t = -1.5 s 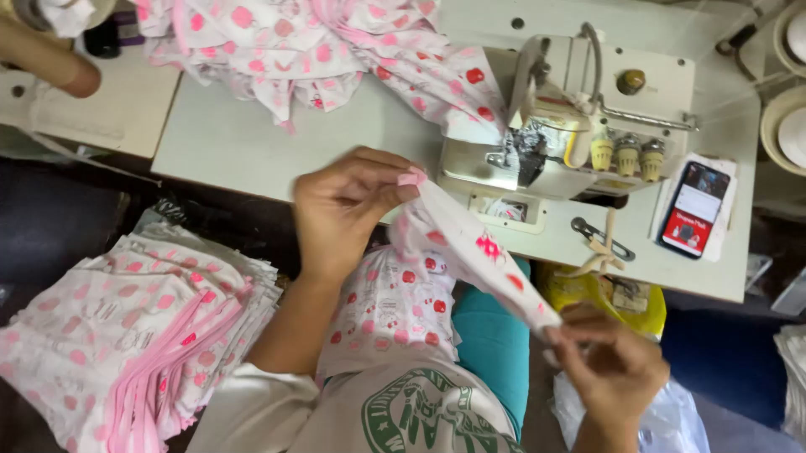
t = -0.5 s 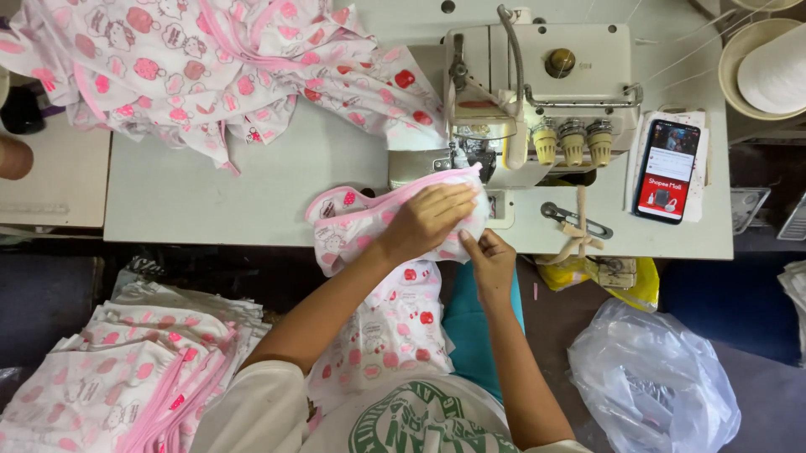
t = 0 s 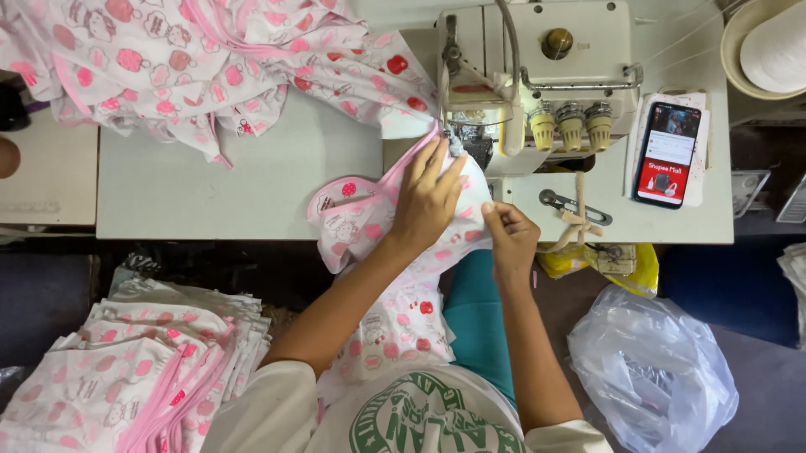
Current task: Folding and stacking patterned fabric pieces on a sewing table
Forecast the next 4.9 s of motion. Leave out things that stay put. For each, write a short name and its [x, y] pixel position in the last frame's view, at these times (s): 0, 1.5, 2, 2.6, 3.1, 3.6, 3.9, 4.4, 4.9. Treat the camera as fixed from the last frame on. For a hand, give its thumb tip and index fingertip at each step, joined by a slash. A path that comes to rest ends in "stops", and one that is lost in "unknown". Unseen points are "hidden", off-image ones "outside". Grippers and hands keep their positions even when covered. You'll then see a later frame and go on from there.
white and pink apple-print fabric piece: [388, 216] [356, 180] [351, 125] [382, 117] [383, 91] stops
white and pink fabric piece with red apples: [397, 325] [397, 325] [397, 325] [397, 325] [397, 325] [397, 308] [394, 309] [385, 311] [383, 320]
left hand: [463, 175]/[464, 155] [440, 181]/[427, 147] [427, 89]/[418, 53] [347, 126]/[341, 123] [391, 256]/[399, 261] [406, 243]/[404, 235] [416, 247]/[407, 244] [404, 304]/[413, 307] [409, 269]/[403, 266]
right hand: [484, 204]/[480, 205] [453, 250]/[450, 260] [457, 174]/[463, 208] [512, 268]/[522, 303] [438, 338]/[433, 325] [419, 354]/[418, 348] [434, 335]/[430, 332] [430, 243]/[437, 237] [419, 261]/[419, 254]

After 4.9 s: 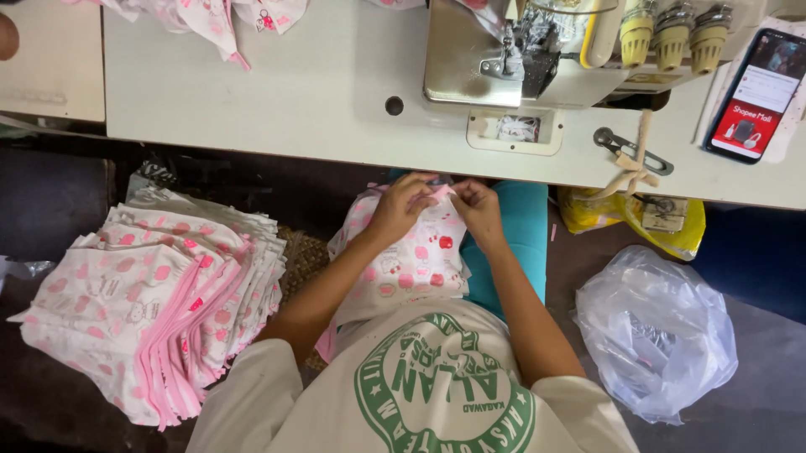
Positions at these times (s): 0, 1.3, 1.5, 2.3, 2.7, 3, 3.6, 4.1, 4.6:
white and pink fabric piece with red apples: [405, 252] [360, 303] [385, 269] [436, 160] [420, 105] [438, 105] [462, 76] [404, 63] outside
left hand: [439, 201]/[432, 197] [306, 180]/[286, 184] [313, 179]/[300, 174] [501, 38]/[498, 14] [501, 97]/[507, 77] [532, 89]/[534, 58] [435, 115]/[412, 71] [485, 106]/[477, 57] outside
right hand: [448, 196]/[448, 188] [451, 287]/[456, 281] [483, 261]/[489, 259] [496, 180]/[519, 167] [500, 135]/[500, 140] [532, 128]/[531, 126] [490, 119]/[490, 125] [475, 180]/[475, 183] [510, 93]/[503, 122]

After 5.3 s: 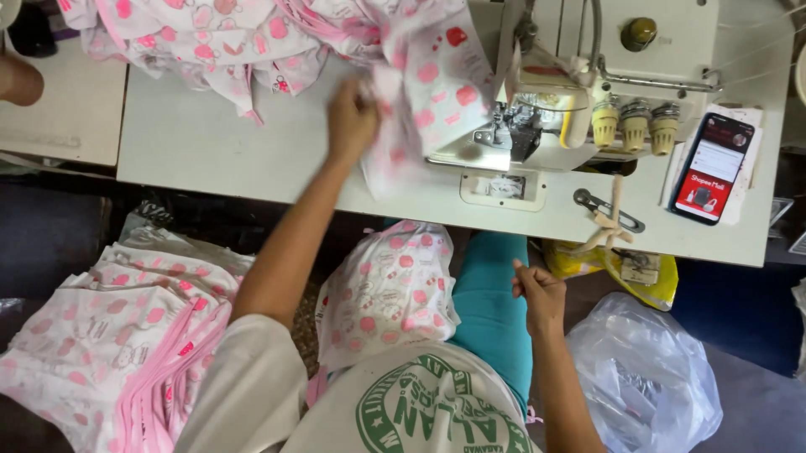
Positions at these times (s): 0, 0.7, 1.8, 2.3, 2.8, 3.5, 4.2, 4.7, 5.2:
white and pink fabric piece with red apples: [422, 94] [433, 26] stops
white and pink cartoon-print fabric piece: [388, 289] [405, 302] [395, 307] [386, 297] [349, 342] [407, 285] [398, 192] [440, 182] [390, 146]
left hand: [371, 99]/[364, 85] [432, 240]/[433, 240] [422, 259]/[417, 253] [388, 219]/[384, 220] [283, 269]/[280, 271] [355, 231]/[342, 225] [496, 181]/[497, 158] [473, 110]/[477, 93] [377, 137]/[367, 96]
right hand: [514, 262]/[516, 285] [468, 270]/[463, 267] [435, 254]/[436, 244] [427, 288]/[436, 288] [436, 345]/[438, 344] [490, 333]/[506, 336] [484, 208]/[485, 212] [481, 206]/[480, 216] [467, 228]/[467, 231]

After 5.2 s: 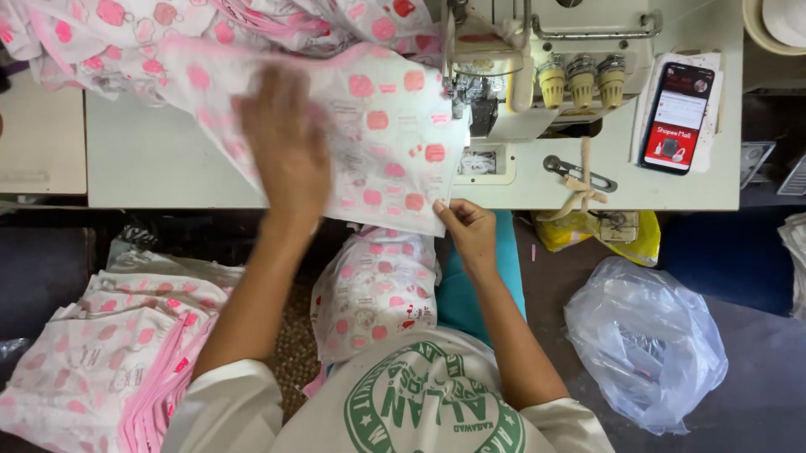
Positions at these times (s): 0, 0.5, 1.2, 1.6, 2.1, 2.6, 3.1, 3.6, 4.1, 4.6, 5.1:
white and pink cartoon-print fabric piece: [346, 132] [355, 120] [339, 106] [343, 130] stops
white and pink cartoon-print fabric piece: [375, 289] [375, 289] [375, 289] [390, 294] [388, 292] [386, 295] [384, 294] [360, 289] [314, 258] [324, 248] [369, 230]
left hand: [328, 124]/[308, 83] [436, 111]/[420, 69] [383, 45]/[354, 21] [419, 223]/[421, 220] [410, 237]/[416, 241] [418, 235]/[418, 236] [413, 245]/[409, 243] [347, 240]/[348, 236] [252, 326]/[267, 316] [243, 265]/[246, 266] [241, 218]/[247, 223]
right hand: [438, 206]/[438, 209] [454, 189]/[451, 200] [486, 193]/[485, 220] [476, 265]/[476, 272] [448, 242]/[444, 241] [437, 224]/[440, 230] [419, 232]/[421, 227] [397, 285]/[390, 288] [374, 281]/[353, 266] [406, 276]/[395, 271] [485, 291]/[486, 290]

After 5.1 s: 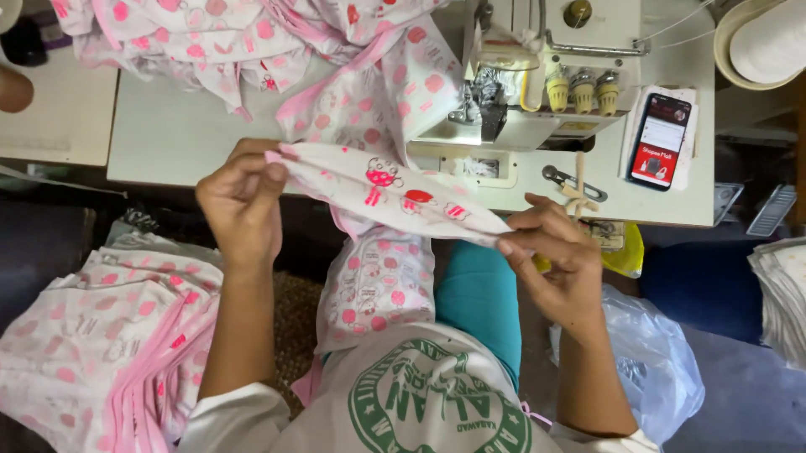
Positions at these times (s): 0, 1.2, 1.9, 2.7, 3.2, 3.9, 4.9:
white and pink cartoon-print fabric piece: [390, 195] [438, 154] [443, 142] [388, 121] [388, 94] [388, 81] [385, 29]
left hand: [285, 162]/[288, 169] [458, 115]/[457, 102] [451, 111]/[459, 99] [450, 152]/[445, 111] [454, 100]/[449, 62] [454, 86]/[444, 46] [356, 63]/[355, 50]
right hand: [496, 243]/[497, 244] [484, 200]/[498, 188] [470, 190]/[476, 188] [450, 204]/[450, 209] [476, 158]/[475, 162] [472, 158]/[468, 164] [467, 235]/[468, 236]

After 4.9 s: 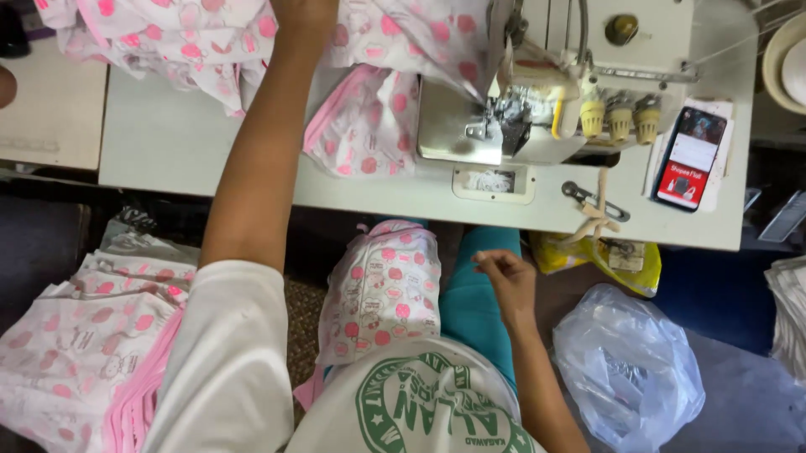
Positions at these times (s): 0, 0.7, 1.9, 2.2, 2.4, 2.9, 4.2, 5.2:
white and pink cartoon-print fabric piece: [397, 35] hidden [395, 53] stops
white and pink cartoon-print fabric piece: [382, 289] [390, 298] [391, 294] [358, 290] [329, 317] [411, 283] [407, 197] [382, 163]
left hand: [363, 68]/[362, 54] [431, 232]/[432, 221] [399, 228]/[397, 222] [314, 252]/[318, 253] [309, 291]/[303, 274] [348, 225]/[344, 217] [495, 163]/[496, 140] [417, 138]/[421, 118]
right hand: [476, 255]/[477, 255] [462, 275]/[458, 268] [428, 274]/[426, 282] [382, 323]/[384, 318] [387, 335]/[391, 325] [471, 286]/[479, 283] [500, 197]/[496, 208] [447, 223]/[448, 226]

